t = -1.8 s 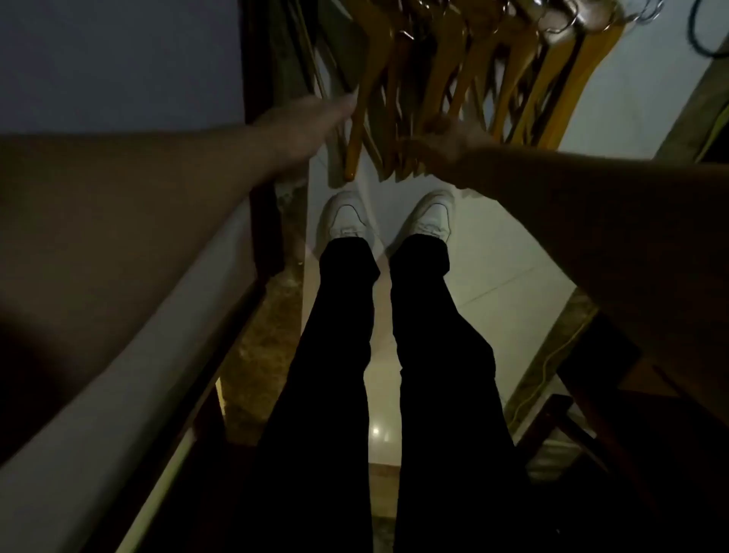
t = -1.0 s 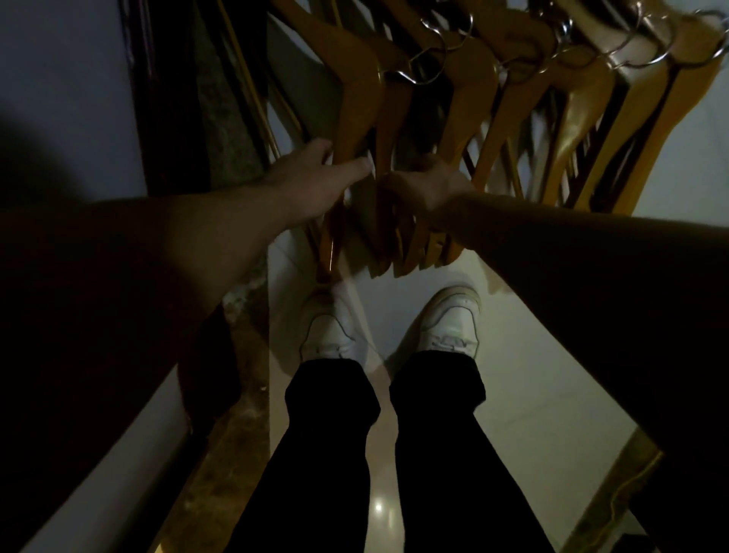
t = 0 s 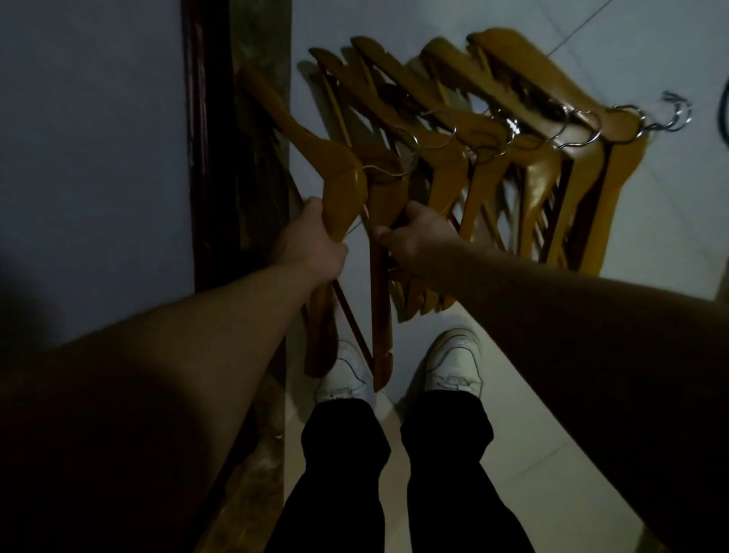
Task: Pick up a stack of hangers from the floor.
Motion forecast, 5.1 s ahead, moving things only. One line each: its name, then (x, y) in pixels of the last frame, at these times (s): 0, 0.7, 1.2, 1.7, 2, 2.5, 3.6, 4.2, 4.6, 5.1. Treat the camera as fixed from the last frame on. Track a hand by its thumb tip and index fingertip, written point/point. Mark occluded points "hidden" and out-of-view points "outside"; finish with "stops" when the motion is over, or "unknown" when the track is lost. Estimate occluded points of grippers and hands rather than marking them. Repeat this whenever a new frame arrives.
thick wooden hanger: (342, 177) (422, 133) hidden hidden hidden hidden hidden hidden hidden hidden
dark wooden hanger: (386, 182) (608, 135) hidden hidden hidden hidden hidden hidden hidden hidden
left hand: (347, 240)/(330, 203) (435, 287)/(413, 228) unknown
right hand: (379, 226)/(383, 215) (543, 253)/(543, 227) unknown

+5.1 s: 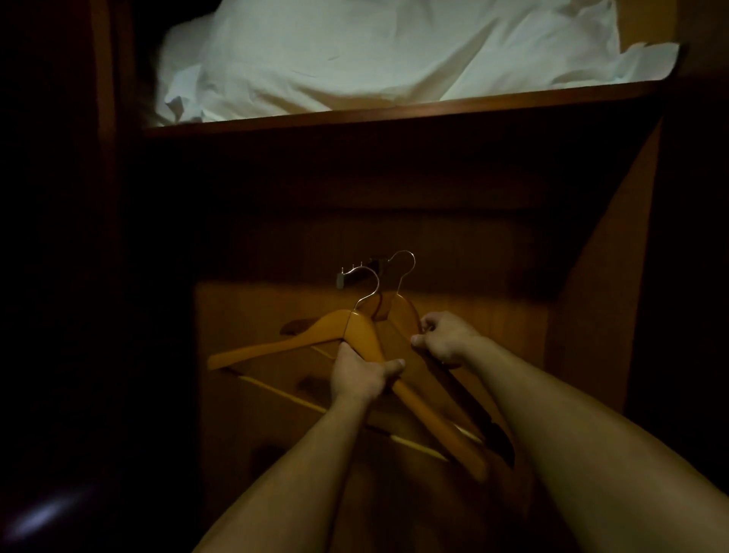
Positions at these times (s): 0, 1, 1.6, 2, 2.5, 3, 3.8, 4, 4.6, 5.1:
thick wooden hanger: (352, 328) (380, 309) (372, 302) (374, 306) (382, 304) (390, 286) (381, 297) (379, 297) (386, 293) (384, 294)
dark wooden hanger: (398, 309) (387, 288) (386, 291) (387, 298) (401, 300) hidden hidden hidden hidden hidden
left hand: (405, 360)/(367, 348) (424, 334)/(399, 328) (411, 320)/(385, 321) (409, 324)/(387, 327) (420, 330)/(395, 326) (418, 325)/(403, 310) (369, 308)/(361, 302) (361, 310)/(356, 302) unknown
right hand: (411, 336)/(414, 337) (403, 303)/(406, 304) (396, 303)/(399, 300) (397, 310)/(396, 310) (405, 312)/(399, 313) (398, 292)/(396, 294) (385, 301)/(385, 302) (383, 300)/(383, 301) (393, 272)/(391, 277) (387, 274)/(390, 278)

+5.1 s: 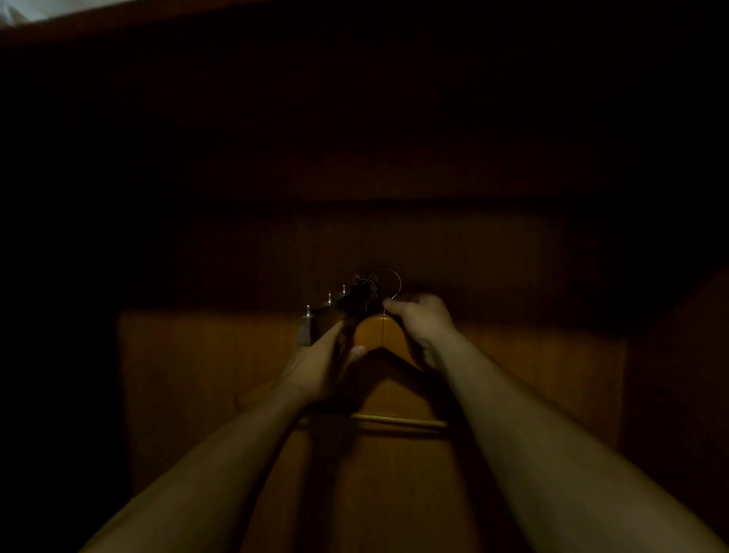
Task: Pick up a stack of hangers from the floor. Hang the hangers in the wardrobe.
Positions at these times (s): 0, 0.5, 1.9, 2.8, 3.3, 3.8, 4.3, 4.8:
thick wooden hanger: (382, 332) (372, 328) (360, 346) (372, 354) (372, 354) (372, 354) hidden hidden
left hand: (362, 349)/(350, 329) (348, 339)/(339, 326) (334, 372)/(330, 343) (267, 504)/(247, 437) outside unknown
right hand: (384, 300)/(389, 305) (371, 295)/(376, 297) (391, 353)/(390, 354) (314, 496)/(329, 489) outside unknown

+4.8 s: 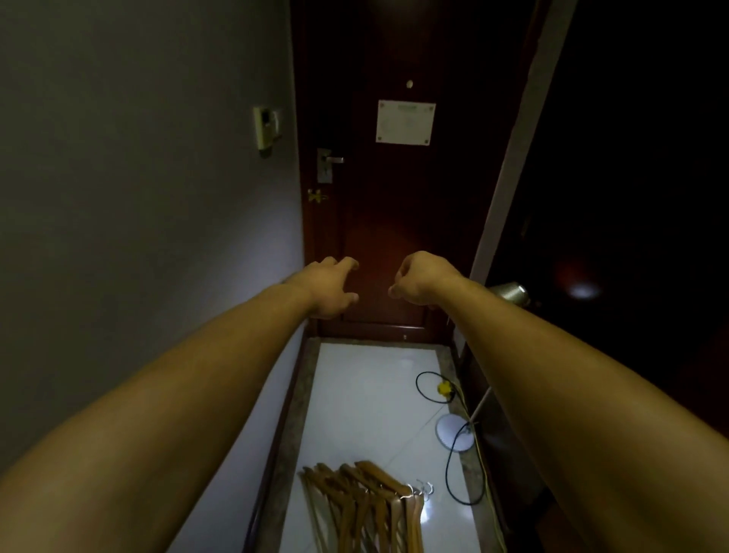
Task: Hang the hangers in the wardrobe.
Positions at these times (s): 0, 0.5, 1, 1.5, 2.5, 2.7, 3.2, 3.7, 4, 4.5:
left hand: (357, 295)/(355, 259) (324, 349)/(323, 316) (343, 368)/(339, 346) (363, 400)/(354, 382) (325, 470)/(321, 462) (330, 486)/(325, 479) (328, 514)/(324, 511) (335, 517)/(330, 512) (342, 524)/(335, 518) (358, 522)/(345, 521)
right hand: (388, 290)/(398, 285) (362, 342)/(370, 333) (375, 367)/(378, 355) (388, 399)/(390, 389) (367, 486)/(368, 484) (366, 507)/(367, 499) (361, 534)/(362, 531) (355, 543)/(357, 542) (356, 534)/(357, 535) (362, 548)/(364, 550)

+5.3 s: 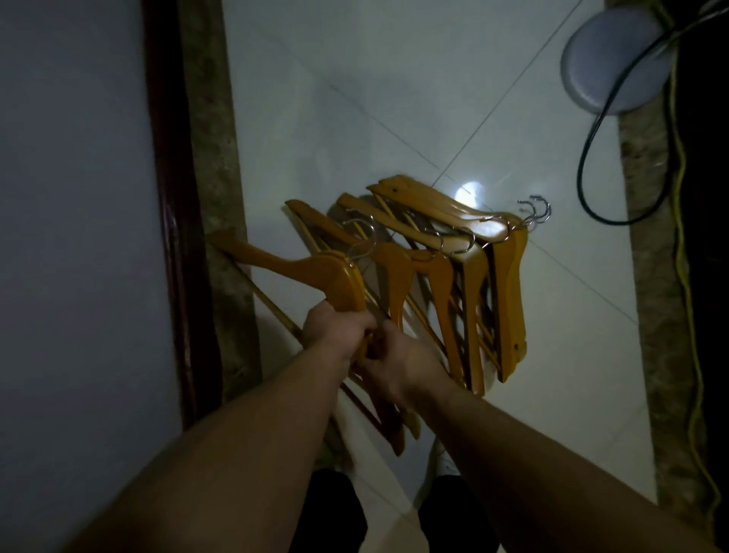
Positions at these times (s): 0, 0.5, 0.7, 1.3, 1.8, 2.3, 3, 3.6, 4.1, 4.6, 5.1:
slim wooden hanger: (337, 278) (315, 216) (254, 127) hidden hidden hidden hidden hidden hidden hidden hidden
slim wooden hanger: (354, 277) (347, 212) (306, 117) hidden hidden hidden hidden hidden hidden hidden hidden
left hand: (377, 317)/(355, 311) (397, 307)/(358, 289) (407, 265)/(345, 243) unknown
right hand: (348, 351)/(362, 332) (367, 397)/(369, 331) (373, 406)/(382, 297) unknown

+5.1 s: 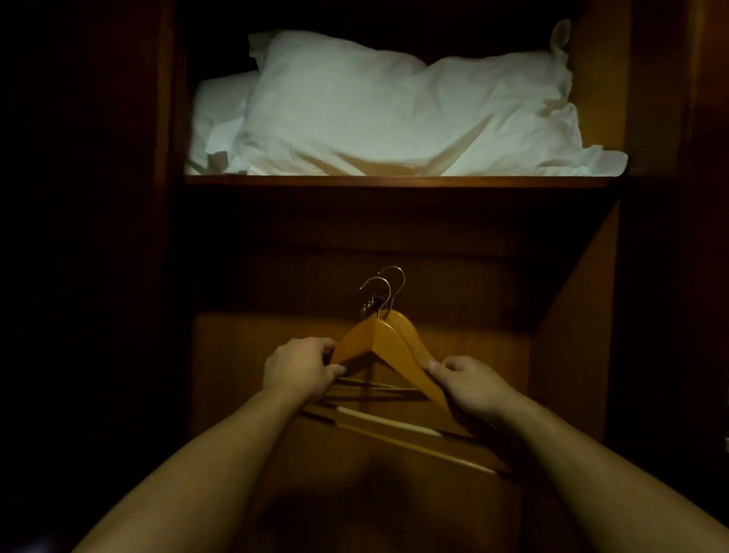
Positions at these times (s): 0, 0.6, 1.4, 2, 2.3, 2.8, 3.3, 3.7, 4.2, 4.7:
slim wooden hanger: (376, 337) (389, 353) (387, 347) (384, 346) (384, 347) (402, 331) (376, 326) (374, 336) stops
slim wooden hanger: (398, 324) (404, 327) (385, 328) (380, 333) (380, 333) (379, 329) hidden hidden hidden hidden
left hand: (345, 361)/(340, 343) (364, 374)/(359, 359) (366, 367)/(360, 350) (362, 363)/(357, 349) (364, 366)/(356, 353) (383, 347)/(376, 336) (358, 346)/(352, 337) (354, 355)/(347, 346) (350, 355)/(338, 350) (331, 354)/(312, 349)
right hand: (427, 360)/(431, 385) (433, 356)/(432, 374) (408, 348)/(408, 368) (405, 354)/(406, 374) (404, 350)/(404, 374) (403, 331)/(411, 334) (374, 327)/(385, 326) (372, 338)/(387, 339) (376, 352)/(402, 354) (356, 361)/(381, 363)

